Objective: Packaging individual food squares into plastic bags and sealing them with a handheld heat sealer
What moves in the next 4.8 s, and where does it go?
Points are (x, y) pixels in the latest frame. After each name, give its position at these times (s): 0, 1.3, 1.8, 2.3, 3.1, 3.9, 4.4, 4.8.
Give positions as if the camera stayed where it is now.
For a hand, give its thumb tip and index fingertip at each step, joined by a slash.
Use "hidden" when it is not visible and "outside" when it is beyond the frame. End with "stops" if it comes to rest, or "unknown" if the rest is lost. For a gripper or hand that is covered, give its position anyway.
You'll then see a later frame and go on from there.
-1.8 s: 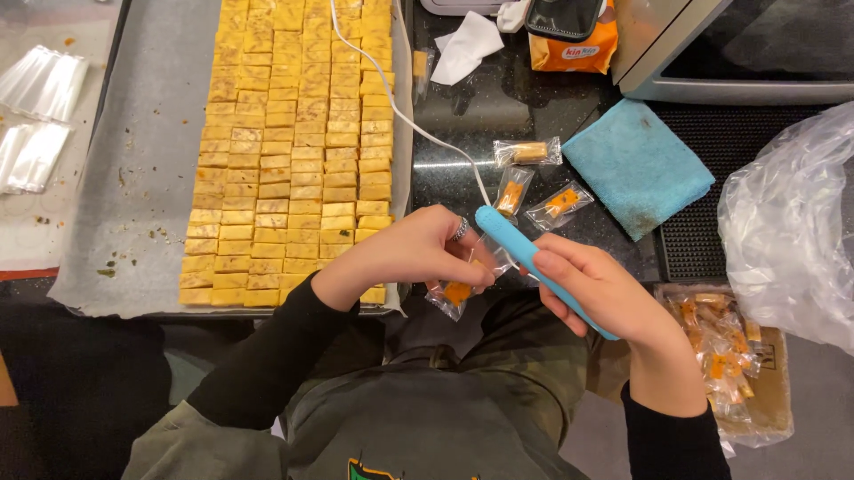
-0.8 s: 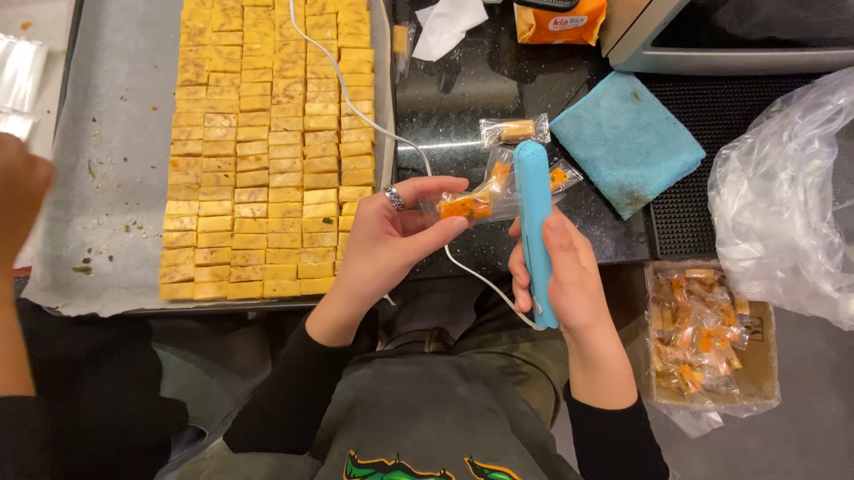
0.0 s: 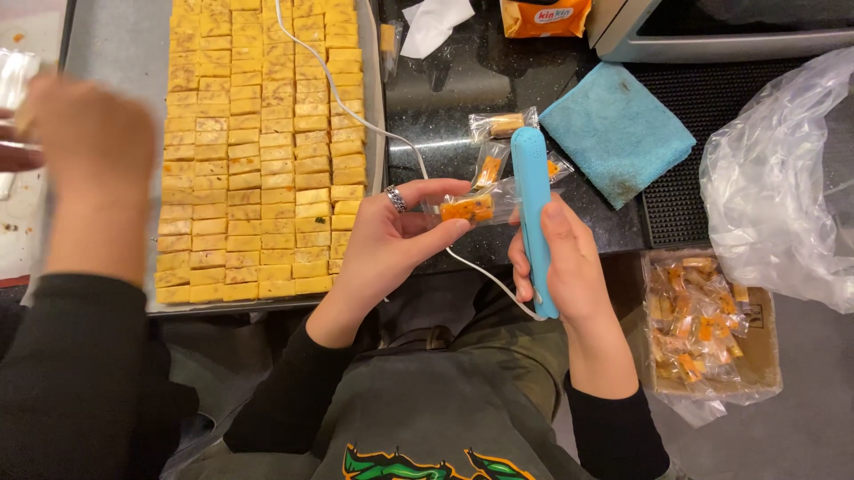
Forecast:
light blue handheld heat sealer: (535, 223) (557, 249) (563, 249) (557, 249) (518, 243) (521, 198) (516, 221) (491, 234)
yellow food square in clear bag: (468, 209) (499, 142) (516, 136) stops
orange food square in clear bag: (387, 39) (387, 39) (419, 90) (450, 138) (365, 232) (410, 248) (400, 243) (388, 233)
left hand: (468, 229)/(467, 187) (475, 139)/(476, 96) (437, 117)/(446, 72) (442, 144)/(435, 124) (403, 207)/(414, 202) (453, 254)/(459, 234) (436, 221)/(446, 213) (423, 212)/(436, 207)
right hand: (553, 204)/(511, 225) (592, 234)/(522, 240) (593, 236)/(526, 241) (594, 235)/(522, 236) (536, 240)/(485, 236) (462, 231)/(496, 174) (496, 225)/(482, 202) (497, 218)/(460, 228)

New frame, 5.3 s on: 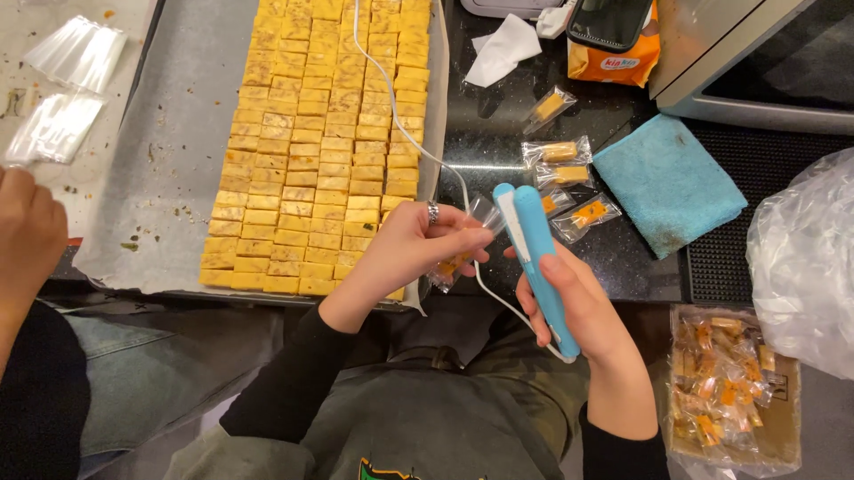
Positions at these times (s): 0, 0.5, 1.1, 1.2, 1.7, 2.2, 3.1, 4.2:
light blue handheld heat sealer: (538, 271) (529, 277) (535, 272) (545, 264) (566, 251) (567, 255) (586, 280) (604, 310)
orange food square in clear bag: (456, 257) (454, 277) (463, 257) (481, 234) (510, 210) (517, 212) (515, 223) hidden
left hand: (487, 237)/(486, 238) (496, 269)/(492, 267) (499, 260)/(496, 248) (497, 250)/(496, 226) (486, 213)/(487, 190) (487, 212)/(489, 188) (474, 211)/(488, 202) (639, 240)/(612, 141)
right hand: (543, 259)/(509, 253) (521, 263)/(501, 275) (531, 257)/(512, 266) (544, 248)/(520, 253) (572, 232)/(542, 235) (573, 238)/(543, 237) (615, 265)/(553, 255) (616, 314)/(589, 281)

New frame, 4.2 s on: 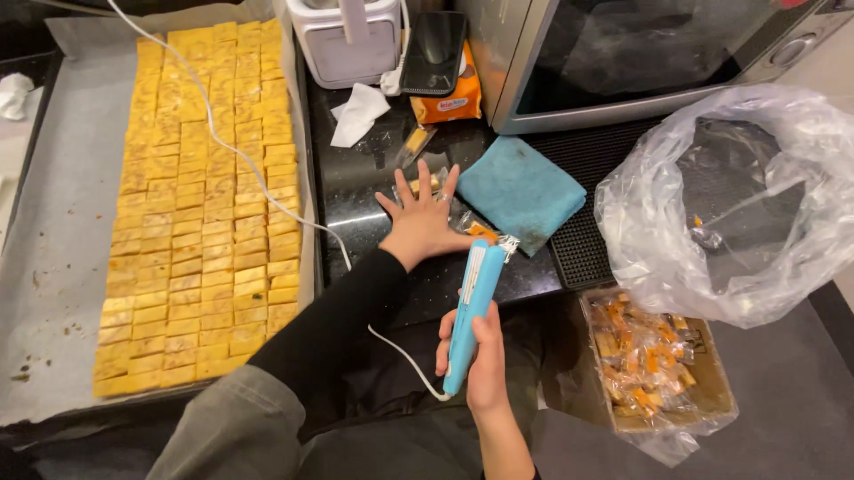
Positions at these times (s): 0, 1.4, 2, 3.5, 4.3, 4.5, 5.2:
light blue handheld heat sealer: (471, 315) (482, 290) (442, 279) (392, 289) (384, 296) (387, 292) (409, 292)
orange food square in clear bag: (416, 140) (407, 134) (382, 318) (310, 310) (303, 326) (310, 316) (354, 264)
left hand: (493, 245)/(455, 166) (391, 136)/(399, 120) (342, 302)/(364, 294) (309, 303)/(323, 290) (306, 317)/(317, 318) (313, 311)/(326, 301) (302, 279)/(287, 251)
right hand: (476, 315)/(458, 292) (493, 294)/(472, 283) (402, 314)/(435, 250) (390, 284)/(379, 300) (375, 294)/(360, 296) (380, 287)/(363, 289) (409, 284)/(395, 284)

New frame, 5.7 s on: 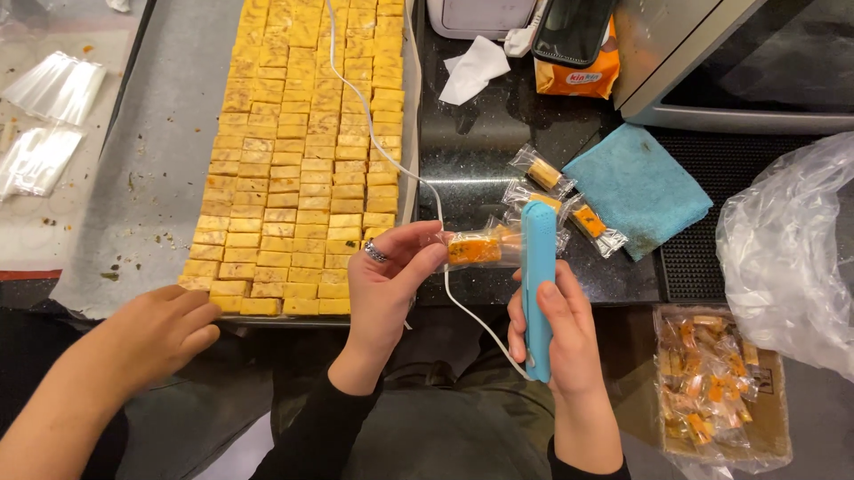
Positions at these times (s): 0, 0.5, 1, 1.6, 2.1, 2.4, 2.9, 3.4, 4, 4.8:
light blue handheld heat sealer: (539, 291) (537, 287) (529, 287) (540, 287) (548, 284) (530, 282) (566, 322) (602, 328) (603, 327) (613, 298)
yellow food square in clear bag: (540, 200) (540, 200) (540, 200) (540, 200) (540, 200) (540, 200) (540, 200) (562, 202) (551, 214) hidden
yellow food square in clear bag: (543, 173) (543, 173) (543, 173) (543, 173) (543, 173) (543, 173) (543, 173) (556, 171) (462, 174) (462, 174)
yellow food square in clear bag: (541, 226) (541, 226) (541, 226) (541, 226) (541, 226) (541, 226) (541, 226) (541, 226) (559, 233) (561, 250)
orange food square in clear bag: (475, 251) (459, 240) (474, 248) (485, 248) (461, 235) (463, 240) (514, 242) (532, 237) hidden hidden
left hand: (447, 250)/(438, 222) (428, 238)/(424, 216) (445, 247)/(437, 223) (453, 250)/(448, 226) (430, 235)/(424, 213) (433, 239)/(427, 217) (528, 272)/(513, 170) (537, 266)/(583, 185) (537, 243)/(547, 199) (567, 255)/(585, 200)
right hand: (546, 284)/(517, 279) (551, 281)/(508, 276) (536, 278)/(509, 278) (545, 276)/(518, 278) (565, 276)/(517, 273) (546, 273)/(505, 270) (587, 320)/(538, 301) (623, 329)/(578, 304) (624, 328)/(581, 302) (647, 298)/(591, 268)

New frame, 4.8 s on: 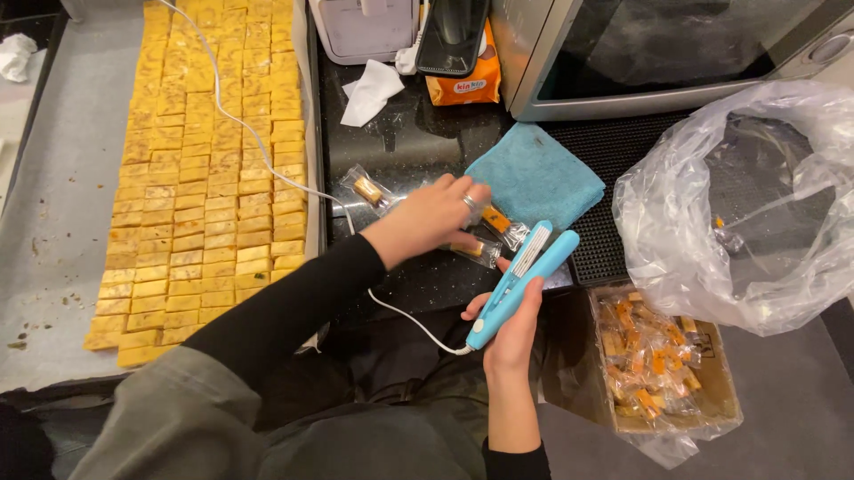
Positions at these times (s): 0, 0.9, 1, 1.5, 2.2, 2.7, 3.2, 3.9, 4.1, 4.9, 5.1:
light blue handheld heat sealer: (519, 287) (534, 289) (545, 294) (557, 294) (599, 311) (540, 293) (545, 297) (582, 304) (618, 305) (566, 322) (596, 327)
yellow food square in clear bag: (367, 189) (367, 189) (367, 189) (367, 189) (405, 183) (773, 457) hidden hidden hidden hidden hidden
yellow food square in clear bag: (468, 248) (479, 255) (488, 250) hidden hidden hidden hidden hidden hidden hidden hidden
orange food square in clear bag: (496, 220) (500, 223) (506, 227) (461, 215) hidden hidden hidden hidden hidden hidden hidden
orange food square in clear bag: hidden hidden hidden hidden hidden hidden hidden (377, 179) (377, 179) (385, 184) (325, 290)
left hand: (475, 252)/(480, 197) (470, 267)/(490, 220) (489, 250)/(503, 223) (439, 212)/(460, 196) (386, 184)/(397, 170) outside/(764, 429) (688, 397)/(735, 337) outside/(766, 426) (466, 226)/(472, 190) (402, 186)/(396, 185) (356, 287)/(368, 212)
right hand: (543, 282)/(500, 261) (559, 287)/(517, 261) (571, 294)/(529, 268) (579, 295)/(540, 273) (630, 324)/(583, 288) (558, 294)/(539, 272) (572, 295)/(536, 271) (609, 314)/(574, 281) (640, 323)/(614, 282) (569, 336)/(573, 291) (598, 343)/(606, 298)

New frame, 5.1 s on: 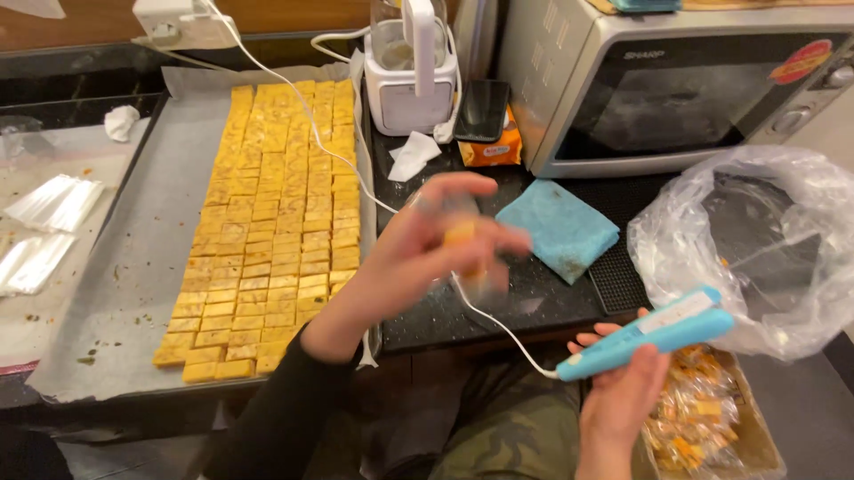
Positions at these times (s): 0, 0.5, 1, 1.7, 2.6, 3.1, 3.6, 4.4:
light blue handheld heat sealer: (643, 336) (593, 318) (579, 317) (499, 335) (478, 340) (480, 347) (489, 335) (500, 335)
orange food square in clear bag: (463, 248) (426, 280) (401, 302) (407, 334) (407, 349) (415, 339) (430, 322) (444, 319)
left hand: (485, 247)/(494, 194) outside (415, 289)/(417, 282) (423, 319)/(436, 311) (432, 330)/(441, 351) (439, 343)/(448, 339) (424, 334)/(422, 314) (420, 325)/(405, 306)
right hand: (650, 344)/(647, 314) (597, 325)/(593, 293) (573, 331)/(568, 290) (496, 349)/(495, 324) (472, 338)/(463, 341) (476, 345)/(460, 344) (490, 327)/(472, 331) (502, 328)/(486, 333)

